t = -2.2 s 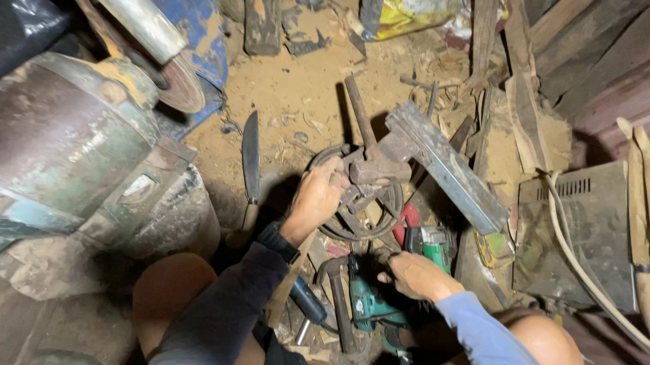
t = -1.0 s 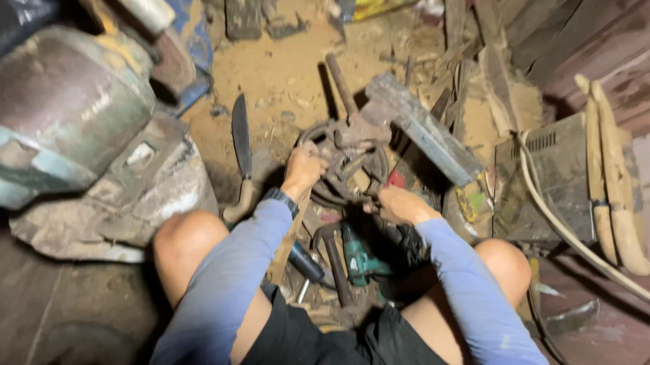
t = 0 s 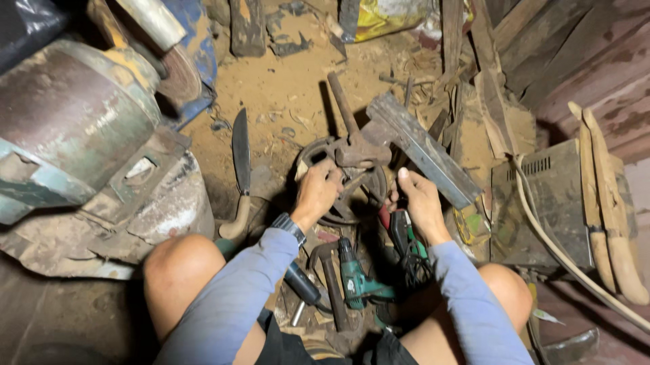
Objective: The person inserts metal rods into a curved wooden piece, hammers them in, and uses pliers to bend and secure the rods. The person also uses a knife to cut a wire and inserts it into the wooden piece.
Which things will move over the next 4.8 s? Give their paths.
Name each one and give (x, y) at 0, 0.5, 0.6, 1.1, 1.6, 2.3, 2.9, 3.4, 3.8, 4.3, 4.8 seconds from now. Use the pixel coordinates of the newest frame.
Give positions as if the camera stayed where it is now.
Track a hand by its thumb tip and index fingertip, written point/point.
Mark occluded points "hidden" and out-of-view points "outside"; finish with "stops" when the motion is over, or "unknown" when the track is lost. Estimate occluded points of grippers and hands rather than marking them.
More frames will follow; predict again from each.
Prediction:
long blue-handled knife: hidden hidden hidden hidden (575, 277) (575, 277) (500, 305) (536, 241) (350, 149) (380, 162) (461, 103)
thin black wire: hidden hidden hidden hidden hidden (476, 327) (440, 291) (445, 227) (358, 150) (289, 142) (340, 134)
left hand: (338, 169)/(338, 177) (337, 170)/(337, 176) (338, 170)/(338, 176) (298, 119)/(301, 124) (262, 96)/(264, 89) (433, 257)/(431, 223) outside (460, 239)/(481, 225) (345, 171)/(354, 175) (303, 145)/(300, 147) (348, 141)/(349, 146)
right hand: (403, 169)/(394, 188) (396, 175)/(388, 193) (394, 175)/(388, 195) (413, 164)/(401, 173) (498, 146)/(453, 151) (588, 359)/(570, 329) (378, 264)/(370, 261) (343, 297)/(334, 296) (402, 195)/(408, 179) (419, 180)/(396, 157) (439, 142)/(423, 143)

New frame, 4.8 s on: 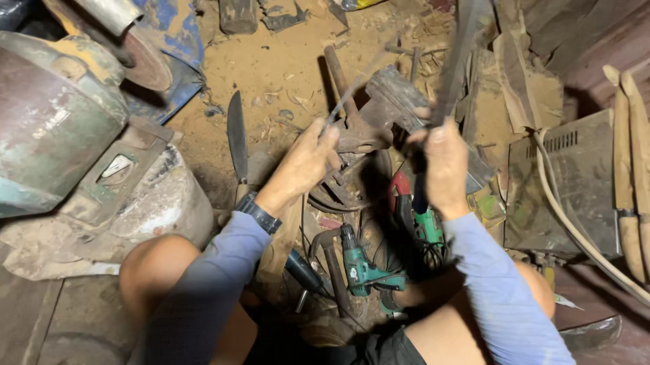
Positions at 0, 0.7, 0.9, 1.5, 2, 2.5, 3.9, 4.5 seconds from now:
long blue-handled knife: (450, 86) (347, 123) (346, 122) (340, 135) (389, 76) (348, 145) (341, 139) (342, 148)
thin black wire: (327, 124) (361, 129) (361, 126) (359, 127) (344, 151) (366, 142) (368, 139) (371, 144)
left hand: (336, 131)/(339, 135) (345, 150)/(352, 155) (343, 147)/(350, 150) (344, 150)/(338, 169) (337, 161)/(348, 157) (353, 163)/(357, 169) (354, 169)/(361, 175) (359, 175)/(365, 184)
right hand: (436, 127)/(420, 128) (363, 158)/(367, 132) (362, 156)/(366, 128) (361, 165)/(366, 134) (405, 136)/(419, 118) (371, 172)/(371, 145) (381, 173)/(378, 144) (372, 163)/(379, 143)

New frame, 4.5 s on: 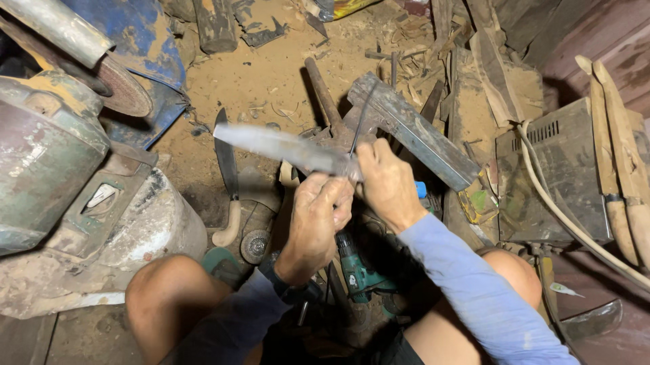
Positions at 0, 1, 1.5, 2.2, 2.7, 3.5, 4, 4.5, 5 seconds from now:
long blue-handled knife: (320, 158) (324, 167) (325, 164) (319, 161) (435, 71) (324, 161) (323, 153) (324, 162) (398, 66)
thin black wire: (353, 150) (359, 158) (357, 150) (352, 152) (356, 178) (361, 152) (357, 150) (364, 153) (347, 174)
left hand: (345, 181)/(352, 190) (349, 179)/(355, 193) (346, 183)/(356, 182) (342, 176)/(342, 198) (346, 204)/(363, 186) (349, 184)/(358, 187) (343, 181)/(354, 184) (347, 182)/(358, 196) (333, 189)/(351, 178)
right hand: (360, 166)/(364, 147) (365, 185)/(362, 152) (372, 155)/(369, 141) (365, 179)/(362, 150) (435, 116)/(428, 102) (372, 160)/(371, 144) (374, 181)/(369, 160) (372, 185)/(373, 155) (407, 123)/(401, 111)

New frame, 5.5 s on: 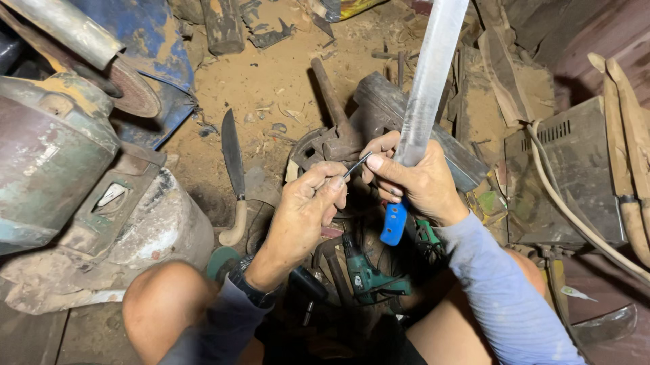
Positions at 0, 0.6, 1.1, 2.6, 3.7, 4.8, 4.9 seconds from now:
long blue-handled knife: (421, 117) (427, 122) (395, 133) (388, 155) (376, 127) (370, 208) (380, 214)
thin black wire: (350, 170) (354, 177) (338, 190) (295, 168) (251, 190) (359, 179) (361, 201)
left hand: (339, 181)/(349, 176) (343, 187)/(355, 182) (355, 196)/(356, 176) (269, 132)/(293, 133) (241, 120)/(246, 124) (349, 179)/(352, 173) (309, 179)/(313, 179)
right hand: (375, 158)/(369, 155) (380, 161)/(384, 157) (366, 167)/(367, 166) (373, 159)/(369, 171) (388, 148)/(398, 119) (368, 155)/(361, 162) (390, 148)/(378, 156)

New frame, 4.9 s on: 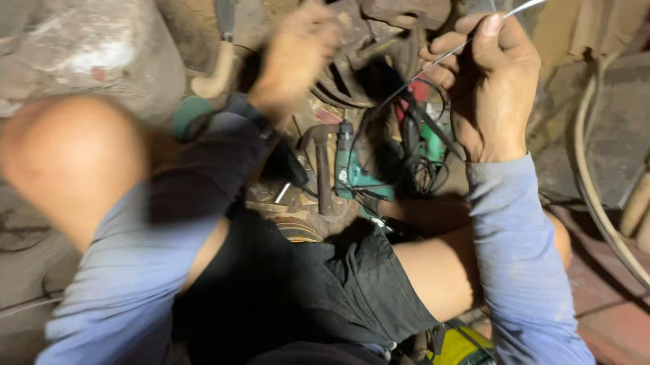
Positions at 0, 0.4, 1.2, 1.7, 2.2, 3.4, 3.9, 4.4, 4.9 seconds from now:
curved wooden sheath: (286, 102) (286, 102) (286, 102) (286, 102) (291, 75) hidden hidden hidden hidden
long blue-handled knife: (427, 120) (427, 120) (480, 144) (549, 109) stops
thin black wire: (406, 86) (479, 99) outside (613, 148) (432, 147) (393, 140) (399, 120) (407, 89) (417, 77)
left hand: (332, 34)/(337, 35) (316, 114)/(303, 105) (432, 134)/(429, 137) (431, 154)/(430, 150) (282, 103)/(265, 72) outside (304, 9)/(379, 17) outside outside
right hand: (496, 9)/(464, 21) outside/(520, 18) outside outside (413, 35)/(401, 41) (413, 9)/(412, 19) outside (412, 24)/(414, 21) (412, 20)/(420, 13)

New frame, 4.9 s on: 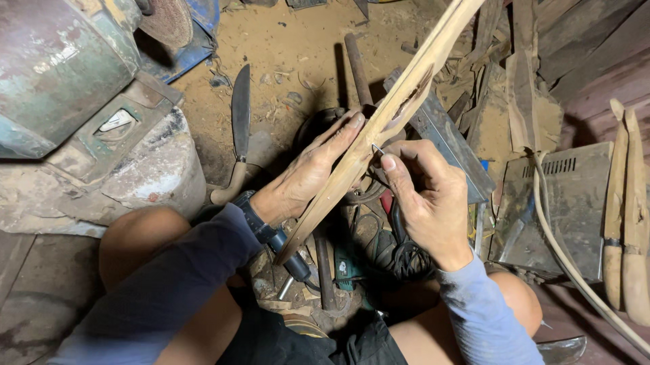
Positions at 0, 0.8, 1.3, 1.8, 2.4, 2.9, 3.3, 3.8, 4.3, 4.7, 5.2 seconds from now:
curved wooden sheath: (374, 137) (367, 140) (382, 143) (377, 154) (347, 157) (361, 157) (359, 158) (352, 155) (325, 173) (379, 167) (505, 130)
thin black wire: (396, 188) (388, 196) (381, 227) (378, 229) (381, 212) (376, 231) (376, 229) (386, 220) (391, 214) (420, 252) (456, 238)
left hand: (352, 119)/(374, 118) (349, 130)/(374, 129) (363, 141)/(377, 144) (366, 147)/(376, 150) (349, 134)/(370, 144) (361, 146)/(367, 154) (359, 148)/(363, 148) (357, 163)/(355, 137) (323, 138)/(343, 153) (354, 150)/(352, 167) (376, 153)/(393, 167)
right hand: (388, 158)/(391, 154) (382, 180)/(374, 178) (388, 192)/(377, 194) (378, 197)/(375, 203) (379, 194)/(371, 194) (388, 195)/(378, 200) (388, 198)/(380, 198) (392, 192)/(383, 190) (427, 171)/(423, 171) (501, 231)/(498, 227) (453, 260)/(485, 267)

